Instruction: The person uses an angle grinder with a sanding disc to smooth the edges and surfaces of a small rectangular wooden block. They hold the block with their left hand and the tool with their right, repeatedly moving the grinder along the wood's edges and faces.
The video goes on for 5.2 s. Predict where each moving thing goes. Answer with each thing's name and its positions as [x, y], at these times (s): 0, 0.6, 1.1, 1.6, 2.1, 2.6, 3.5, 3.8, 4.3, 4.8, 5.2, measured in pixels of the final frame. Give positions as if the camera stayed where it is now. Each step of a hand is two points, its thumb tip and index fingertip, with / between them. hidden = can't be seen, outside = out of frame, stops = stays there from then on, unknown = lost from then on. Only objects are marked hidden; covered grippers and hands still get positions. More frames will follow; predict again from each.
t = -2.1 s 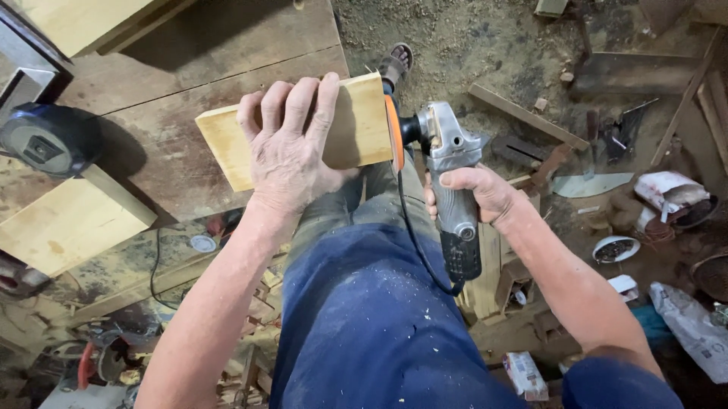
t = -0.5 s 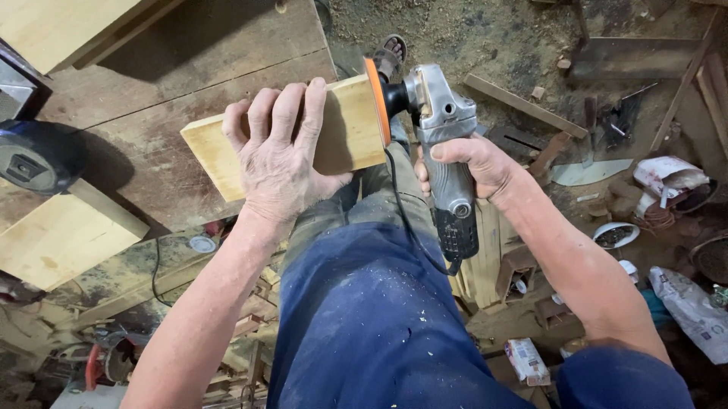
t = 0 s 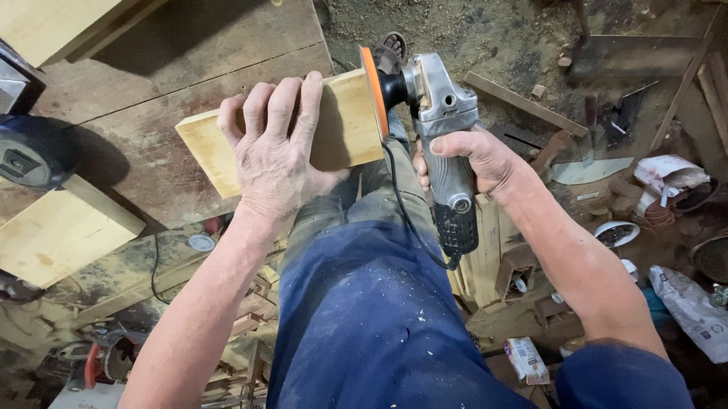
angle grinder with orange sanding disc: [447, 149] [449, 172] [479, 199] [504, 195] [446, 191] [434, 181] [438, 170] [442, 175] [444, 188] [442, 176] [440, 178]
rectangular pale wooden block: [282, 133] [282, 134] [270, 148] [267, 139] [264, 157] [263, 149] [268, 153] stops
left hand: [339, 152]/[312, 78] [348, 148]/[312, 78] [303, 218]/[346, 145] [303, 188]/[285, 94] [337, 173]/[297, 93] [344, 166]/[301, 87] [344, 175]/[308, 94] [338, 178]/[310, 95] stops
right hand: [435, 151]/[422, 150] [435, 175]/[424, 172] [466, 204]/[452, 178] [495, 187]/[479, 185] [431, 186]/[418, 179] [418, 177]/[404, 169] [423, 166]/[407, 165] [427, 174]/[411, 172] [430, 190]/[415, 186] [426, 179]/[411, 176] [425, 179]/[410, 173]

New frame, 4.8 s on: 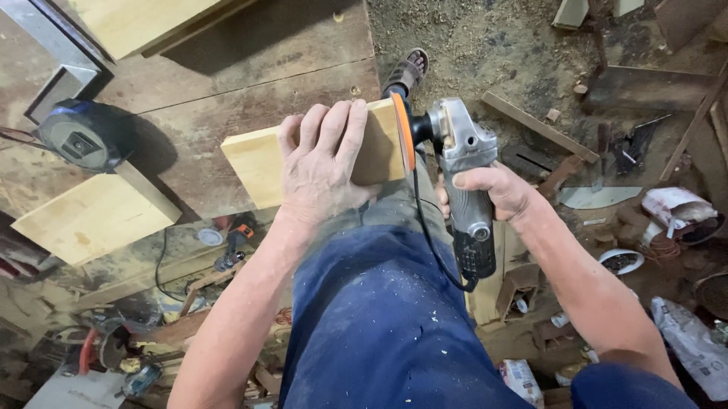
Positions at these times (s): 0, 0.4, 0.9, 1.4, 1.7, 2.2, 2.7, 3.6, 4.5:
angle grinder with orange sanding disc: [469, 185] [467, 186] [467, 211] [464, 197] [461, 189] [463, 170] [465, 190] [464, 201] [465, 167]
left hand: [372, 176]/[364, 104] [376, 177]/[365, 105] [382, 175]/[362, 106] [380, 171]/[363, 102] [388, 172]/[361, 105] [382, 170]/[360, 103] [374, 173]/[360, 100] [376, 164]/[360, 95] [378, 167]/[363, 100]
right hand: [454, 186]/[439, 183] [454, 187]/[438, 180] [451, 210]/[440, 205] [445, 192]/[434, 188] [444, 185]/[433, 180] [447, 172]/[435, 168] [451, 192]/[437, 187] [447, 198]/[436, 197] [450, 171]/[437, 168]

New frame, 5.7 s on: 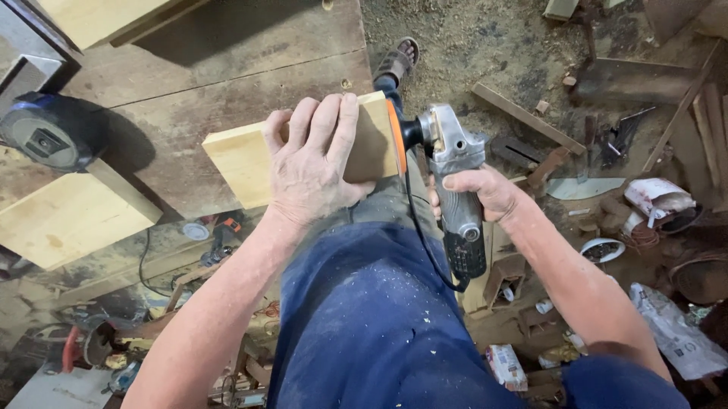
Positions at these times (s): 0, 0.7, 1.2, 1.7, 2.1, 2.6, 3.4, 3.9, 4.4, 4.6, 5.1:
angle grinder with orange sanding disc: [457, 189] [458, 171] [457, 184] [459, 201] [458, 194] [459, 163] [456, 202] [457, 182] [453, 203] [453, 202] [454, 179]
right hand: [444, 186]/[431, 184] [443, 175]/[431, 173] [443, 185]/[430, 181] [442, 201]/[431, 197] [443, 191]/[432, 189] [441, 167]/[426, 162] [439, 200]/[429, 197] [439, 182]/[419, 160] [438, 201]/[427, 191] [438, 199]/[427, 192] [440, 183]/[421, 163]

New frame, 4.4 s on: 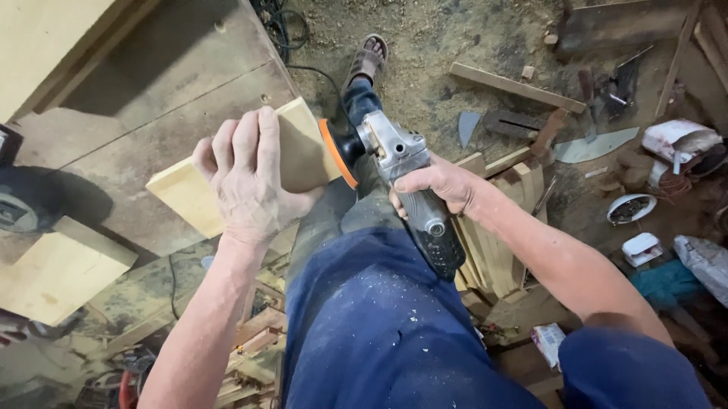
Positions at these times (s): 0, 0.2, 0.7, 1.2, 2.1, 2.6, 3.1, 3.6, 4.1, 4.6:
angle grinder with orange sanding disc: [414, 191] [414, 190] [402, 167] [415, 194] [472, 136] [489, 159] [483, 185] [411, 185] [411, 172] [403, 144]
rectangular pale wooden block: [248, 168] [249, 170] [250, 173] [247, 171] [197, 222] [14, 285] stops
rectangular pale wooden block: [43, 41] [43, 41] [43, 41] [43, 41] [43, 41] [43, 41] [199, 166] [197, 161] [196, 144] [192, 139]
left hand: [314, 172]/[267, 112] [318, 173]/[267, 114] [310, 175]/[268, 119] [310, 180]/[261, 117] [273, 241]/[217, 181] outside [266, 191]/[236, 110] [295, 165]/[219, 81] [307, 157]/[229, 80] [303, 149]/[228, 79]
right hand: [396, 192]/[388, 184] [396, 190]/[388, 185] [387, 174]/[369, 157] [399, 197]/[388, 186] [462, 131]/[445, 125] [481, 150]/[464, 147] [466, 171]/[450, 168] [391, 176]/[380, 175] [388, 165]/[378, 167] [384, 138]/[373, 139]

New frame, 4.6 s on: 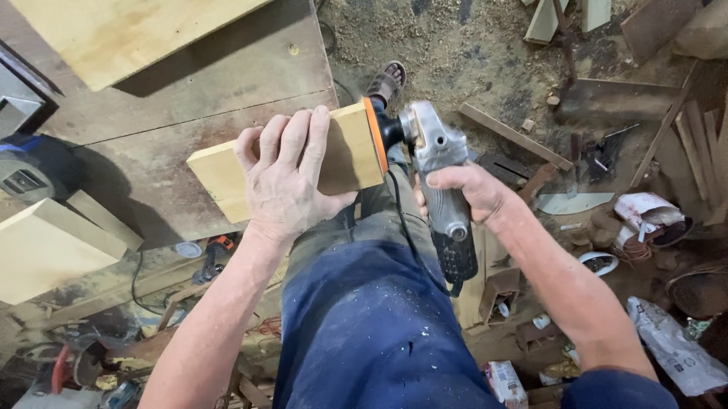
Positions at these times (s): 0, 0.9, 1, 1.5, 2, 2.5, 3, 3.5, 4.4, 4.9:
angle grinder with orange sanding disc: [444, 187] [449, 192] [451, 199] [450, 210] [449, 180] [451, 181] [451, 179] [451, 186] [454, 213] [451, 193]
right hand: [428, 179]/[416, 176] [433, 192]/[421, 189] [433, 196]/[420, 192] [433, 206]/[423, 205] [432, 181]/[421, 179] [433, 182]/[420, 178] [433, 180]/[420, 178] [434, 187]/[421, 184] [435, 210]/[428, 208] [433, 192]/[424, 189]

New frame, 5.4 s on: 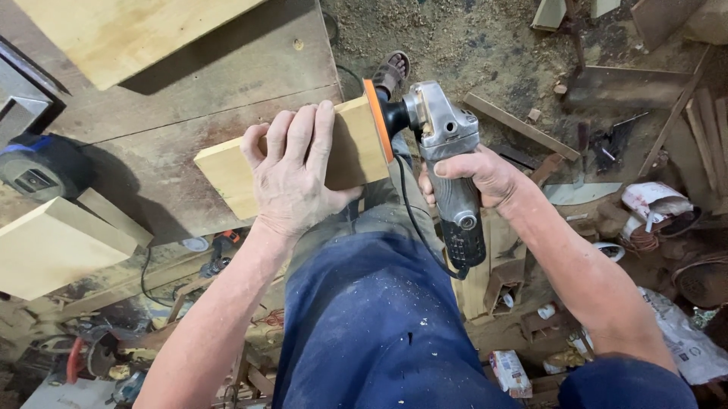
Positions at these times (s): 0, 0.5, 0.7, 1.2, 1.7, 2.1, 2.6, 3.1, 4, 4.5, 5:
angle grinder with orange sanding disc: [452, 172] [451, 183] [452, 194] [487, 215] [510, 198] [471, 180] [469, 168] [467, 159] [472, 158] [474, 170] [472, 165]
rectangular pale wooden block: [295, 158] [298, 158] [296, 160] [294, 148] [295, 136] [300, 134] [300, 123] [302, 126] [305, 138] stops
left hand: [362, 174]/[327, 107] [361, 172]/[327, 109] [357, 173]/[326, 110] [312, 208]/[361, 155] [338, 162]/[333, 77] [357, 165]/[336, 71] [367, 147]/[342, 65] [374, 147]/[346, 69] [363, 158]/[346, 82] stops
right hand: [434, 176]/[424, 172] [431, 181]/[420, 176] [435, 187]/[425, 181] [470, 202]/[457, 193] [496, 188]/[483, 185] [450, 171]/[441, 168] [447, 167]/[438, 164] [447, 156]/[438, 156] [454, 155]/[437, 154] [456, 168]/[440, 167] [455, 165]/[439, 160]

